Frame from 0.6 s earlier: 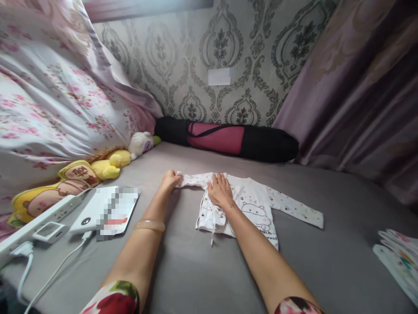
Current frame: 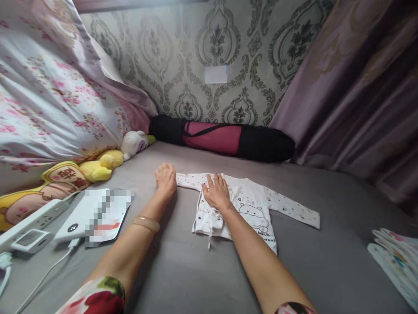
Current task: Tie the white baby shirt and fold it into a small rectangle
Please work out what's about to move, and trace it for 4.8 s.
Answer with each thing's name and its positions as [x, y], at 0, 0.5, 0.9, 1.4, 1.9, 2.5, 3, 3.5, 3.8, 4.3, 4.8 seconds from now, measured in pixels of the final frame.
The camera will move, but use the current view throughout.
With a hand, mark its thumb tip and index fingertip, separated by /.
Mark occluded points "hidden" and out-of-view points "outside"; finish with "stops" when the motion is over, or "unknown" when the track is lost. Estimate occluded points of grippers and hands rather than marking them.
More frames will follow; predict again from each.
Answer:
left hand: [175, 173]/[175, 170] [194, 183]/[195, 176] [179, 177]/[178, 172] [203, 193]/[206, 192] [213, 226]/[217, 220] [228, 220]/[226, 223] [232, 231]/[234, 230] [231, 245]/[225, 251] [199, 219]/[196, 217] [194, 225]/[199, 221] [211, 193]/[217, 192]

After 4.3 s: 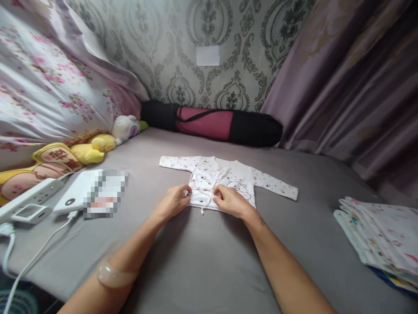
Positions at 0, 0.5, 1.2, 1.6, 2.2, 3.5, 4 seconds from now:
left hand: [186, 198]/[191, 196] [202, 171]/[208, 171] [203, 176]/[208, 168] [214, 180]/[212, 172] [211, 185]/[222, 184] [223, 183]/[221, 178] [215, 183]/[221, 178]
right hand: [217, 199]/[215, 197] [222, 182]/[222, 187] [219, 167]/[219, 167] [223, 164]/[222, 164] [214, 165]/[207, 163] [229, 172]/[224, 170] [228, 172]/[224, 170]

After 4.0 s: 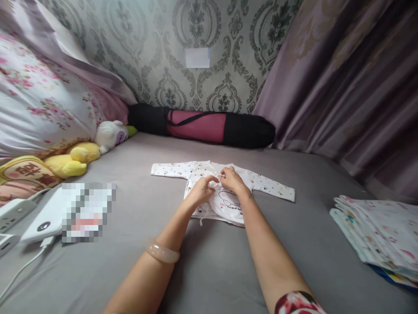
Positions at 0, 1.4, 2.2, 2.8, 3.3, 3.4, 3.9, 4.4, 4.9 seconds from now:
left hand: [212, 191]/[218, 184] [213, 211]/[214, 209] [212, 201]/[214, 205] [217, 197]/[212, 203] [222, 199]/[224, 188] [222, 198]/[224, 188] [178, 200]/[176, 201] [185, 209]/[180, 215] [190, 195]/[192, 196]
right hand: [224, 177]/[220, 175] [223, 218]/[222, 211] [223, 212]/[220, 215] [223, 207]/[220, 212] [223, 200]/[226, 188] [222, 202]/[225, 188] [250, 238]/[240, 222] [262, 232]/[249, 231] [236, 214]/[227, 208]

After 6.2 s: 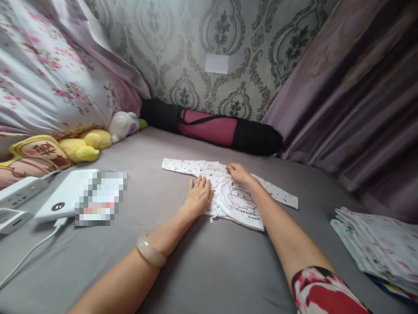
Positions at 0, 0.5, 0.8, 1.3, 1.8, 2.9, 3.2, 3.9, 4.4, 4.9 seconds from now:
left hand: [212, 190]/[211, 181] [218, 204]/[224, 207] [223, 202]/[226, 201] [218, 206]/[225, 196] [218, 198]/[222, 190] [223, 195]/[220, 187] [216, 196]/[212, 185] [217, 170]/[218, 169] [225, 171]/[218, 165] [228, 171]/[227, 164]
right hand: [229, 167]/[225, 172] [233, 175]/[230, 174] [233, 179]/[231, 177] [226, 172]/[232, 167] [222, 200]/[227, 187] [253, 183]/[255, 177] [250, 184]/[256, 178] [251, 185]/[255, 179] [266, 179]/[262, 177] [296, 199]/[294, 197]

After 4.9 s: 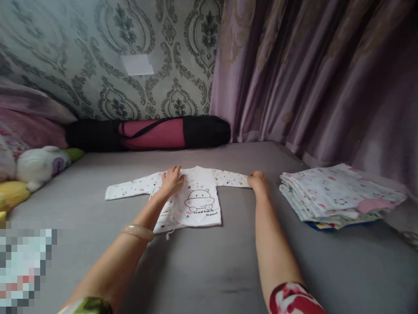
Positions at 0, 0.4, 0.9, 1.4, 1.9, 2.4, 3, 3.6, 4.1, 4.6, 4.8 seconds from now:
white patterned baby shirt: [189, 196] [187, 196] [188, 196] [188, 196] [185, 197] [185, 198] [186, 198] [187, 198] [186, 197] stops
left hand: [182, 175]/[182, 168] [209, 180]/[212, 173] [216, 184]/[213, 171] [215, 183]/[212, 170] [178, 168]/[182, 174] [183, 179]/[185, 173] [179, 179]/[181, 173] [176, 179]/[181, 173] [155, 176]/[157, 176] [147, 178]/[149, 182] [138, 180]/[140, 182]
right hand: [251, 177]/[250, 176] [248, 178]/[247, 177] [244, 160]/[244, 158] [221, 160]/[224, 159] [197, 166]/[198, 164] [229, 157]/[220, 159] [205, 181]/[207, 172] [205, 181]/[210, 171] [198, 179]/[206, 170] [174, 184]/[177, 173] [175, 185]/[178, 175]

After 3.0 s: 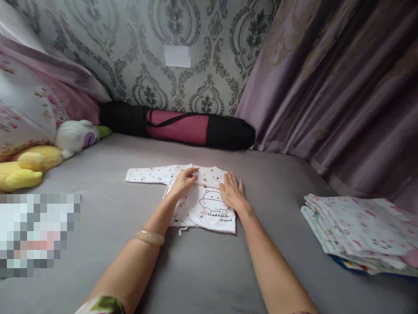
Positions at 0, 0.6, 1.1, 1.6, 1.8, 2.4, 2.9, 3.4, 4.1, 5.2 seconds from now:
left hand: [197, 176]/[198, 170] [194, 176]/[198, 170] [175, 169]/[175, 168] [167, 169]/[167, 173] [157, 169]/[158, 171] [138, 173]/[130, 173] [137, 170]/[136, 170] [136, 171]/[136, 171] [137, 170]/[138, 171] [136, 165]/[138, 168]
right hand: [221, 184]/[224, 175] [222, 183]/[227, 175] [215, 180]/[223, 172] [191, 181]/[195, 170] [191, 182]/[196, 172] [181, 174]/[186, 165] [171, 184]/[164, 182] [165, 185]/[162, 186] [158, 206]/[158, 204] [188, 168]/[189, 174]

